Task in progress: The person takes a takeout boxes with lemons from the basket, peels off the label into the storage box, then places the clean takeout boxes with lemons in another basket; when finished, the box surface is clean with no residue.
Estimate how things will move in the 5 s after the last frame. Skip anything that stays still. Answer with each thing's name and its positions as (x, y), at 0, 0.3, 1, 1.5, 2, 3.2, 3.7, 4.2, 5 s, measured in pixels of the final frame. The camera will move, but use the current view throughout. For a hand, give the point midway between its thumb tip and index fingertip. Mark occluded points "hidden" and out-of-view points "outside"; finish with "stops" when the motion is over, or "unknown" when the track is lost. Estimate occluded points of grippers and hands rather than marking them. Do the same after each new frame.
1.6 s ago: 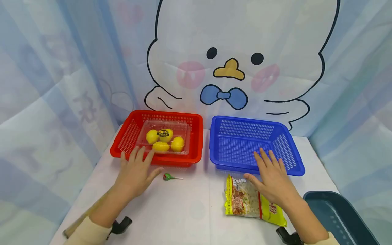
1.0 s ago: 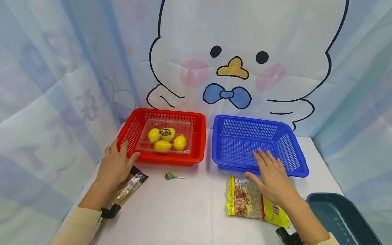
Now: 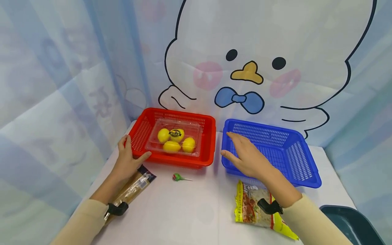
clear plastic takeout box with lemons: (175, 137) (175, 137) (175, 137) (174, 138) (174, 139) (176, 132) (195, 151) (211, 204) (204, 223)
round yellow and black sticker label: (175, 133) (175, 133) (175, 133) (176, 134) (173, 134) (177, 125) (196, 143) (211, 197) (201, 223)
right hand: (225, 142) (203, 131) (192, 129) (193, 132) (193, 132) (199, 128) (225, 147) (243, 194) (234, 219)

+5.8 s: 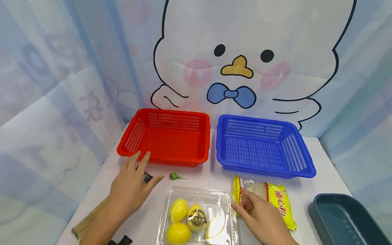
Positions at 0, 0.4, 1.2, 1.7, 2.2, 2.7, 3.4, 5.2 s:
round yellow and black sticker label: (197, 218) (197, 218) (197, 218) (197, 218) (197, 218) (194, 218) (190, 217) (342, 232)
left hand: (157, 164) (166, 177) (174, 211) (172, 213) stops
right hand: (236, 197) (231, 187) (219, 194) (212, 199) (187, 214) (181, 223) (191, 222) (335, 221)

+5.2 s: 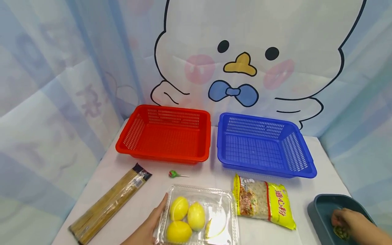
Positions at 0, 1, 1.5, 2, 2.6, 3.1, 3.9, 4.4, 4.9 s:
left hand: (173, 214) (173, 214) (172, 202) (186, 179) stops

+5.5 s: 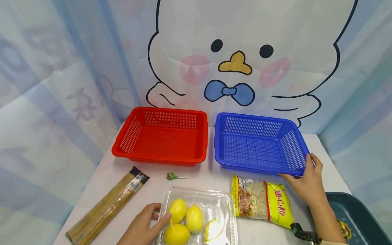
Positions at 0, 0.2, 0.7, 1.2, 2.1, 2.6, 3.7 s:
clear plastic takeout box with lemons: (196, 219) (197, 219) (199, 219) (197, 209) (227, 166) (250, 142) (260, 143)
left hand: (170, 208) (173, 210) (173, 207) (168, 195) (202, 155) (224, 133) (238, 137)

